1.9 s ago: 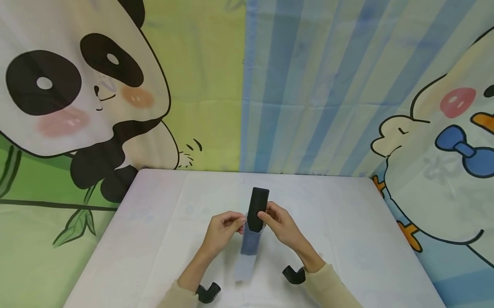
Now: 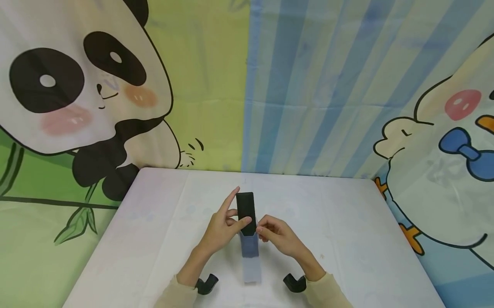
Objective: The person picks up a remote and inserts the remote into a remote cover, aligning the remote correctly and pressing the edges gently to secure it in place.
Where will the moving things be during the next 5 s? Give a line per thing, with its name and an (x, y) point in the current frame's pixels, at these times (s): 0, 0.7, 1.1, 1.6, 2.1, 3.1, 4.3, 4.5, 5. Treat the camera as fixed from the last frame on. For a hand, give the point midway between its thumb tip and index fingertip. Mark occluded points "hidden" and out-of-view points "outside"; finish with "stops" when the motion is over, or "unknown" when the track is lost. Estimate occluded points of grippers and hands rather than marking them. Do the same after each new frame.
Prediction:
black remote control: (248, 224) (246, 228) (245, 228) (244, 229) (251, 234) (252, 224) (246, 227) stops
translucent remote cover: (250, 255) (249, 261) (249, 261) (247, 262) (250, 266) (250, 255) (248, 252) (247, 256) (247, 257)
left hand: (241, 205) (241, 206) (241, 205) (239, 204) (242, 208) (241, 227) (240, 209) (237, 208) (235, 203)
right hand: (256, 232) (254, 231) (253, 223) (250, 224) (252, 216) (253, 205) (245, 209) (247, 207) (252, 234)

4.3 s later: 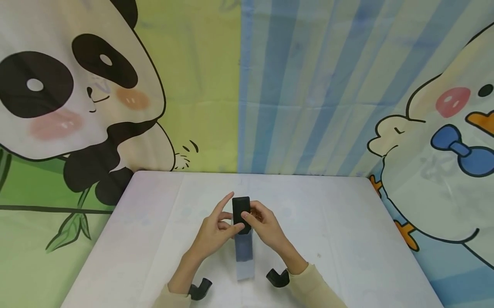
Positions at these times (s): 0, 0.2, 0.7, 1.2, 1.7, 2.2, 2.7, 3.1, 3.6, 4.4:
black remote control: (242, 228) (241, 229) (240, 229) (236, 231) (239, 230) (238, 232) (240, 232) (247, 239) (252, 236) (248, 242)
translucent remote cover: (244, 254) (244, 258) (244, 259) (239, 262) (242, 259) (243, 259) (243, 258) (247, 265) stops
left hand: (235, 211) (232, 210) (230, 205) (232, 206) (236, 206) (233, 207) (232, 208) (241, 218) (238, 235) (233, 226)
right hand: (241, 211) (243, 209) (248, 235) (246, 236) (246, 224) (246, 228) (244, 219) (246, 215) (252, 204) (243, 210)

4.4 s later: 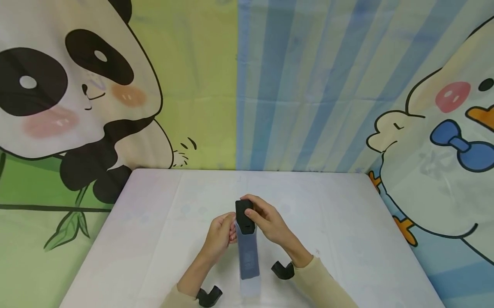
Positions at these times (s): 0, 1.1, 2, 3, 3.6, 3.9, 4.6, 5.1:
black remote control: (247, 239) (239, 231) (240, 232) (241, 232) (242, 235) (245, 238) (248, 234) (244, 238)
translucent remote cover: (248, 259) (240, 251) (241, 252) (240, 247) (242, 249) stops
left hand: (232, 223) (235, 208) (236, 210) (241, 212) (242, 212) (241, 213) (235, 227) (230, 219)
right hand: (242, 207) (249, 211) (248, 234) (248, 226) (250, 204) (246, 207) (243, 207) (237, 211)

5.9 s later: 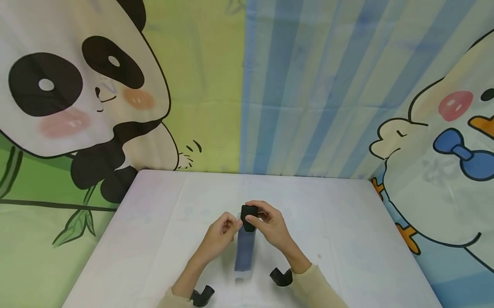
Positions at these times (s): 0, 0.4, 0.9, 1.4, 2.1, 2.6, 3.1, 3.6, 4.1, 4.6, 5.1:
black remote control: (246, 237) (245, 238) (240, 240) (243, 242) (241, 239) (243, 241) (245, 238) (244, 239) (242, 244) (241, 250) (246, 237)
left hand: (238, 227) (242, 215) (240, 215) (242, 217) (240, 215) (242, 216) (235, 232) (232, 231) (227, 227) (228, 229) (239, 228)
right hand: (245, 213) (250, 207) (250, 233) (252, 228) (249, 221) (242, 216) (244, 213) (242, 212) (240, 219) (239, 223) (245, 213)

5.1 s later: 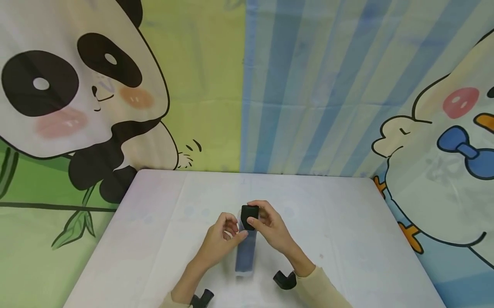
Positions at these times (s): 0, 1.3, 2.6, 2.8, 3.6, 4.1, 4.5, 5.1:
left hand: (240, 229) (243, 220) (245, 218) (245, 217) (238, 236) (234, 230) (228, 225) (230, 227)
right hand: (246, 214) (249, 225) (249, 218) (247, 213) (246, 208) (243, 209) (238, 212) (239, 214)

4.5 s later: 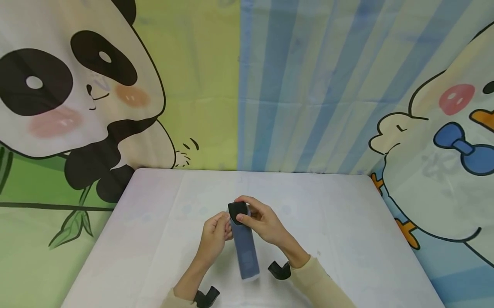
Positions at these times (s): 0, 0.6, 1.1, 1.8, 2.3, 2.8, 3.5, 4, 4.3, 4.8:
black remote control: (244, 240) (243, 240) (243, 233) (242, 232) (239, 225) (239, 228) (239, 228) (242, 227) (238, 234) (242, 230)
translucent remote cover: (245, 246) (245, 247) (244, 241) (242, 240) (239, 230) (239, 233) (236, 233) (240, 227) (237, 239) (240, 234)
left hand: (225, 223) (227, 225) (239, 227) (239, 220) (238, 223) (238, 229) (237, 228) (239, 230) (242, 229) (245, 229)
right hand: (235, 210) (235, 212) (239, 210) (248, 215) (246, 223) (248, 228) (247, 224) (248, 233) (254, 227) (262, 217)

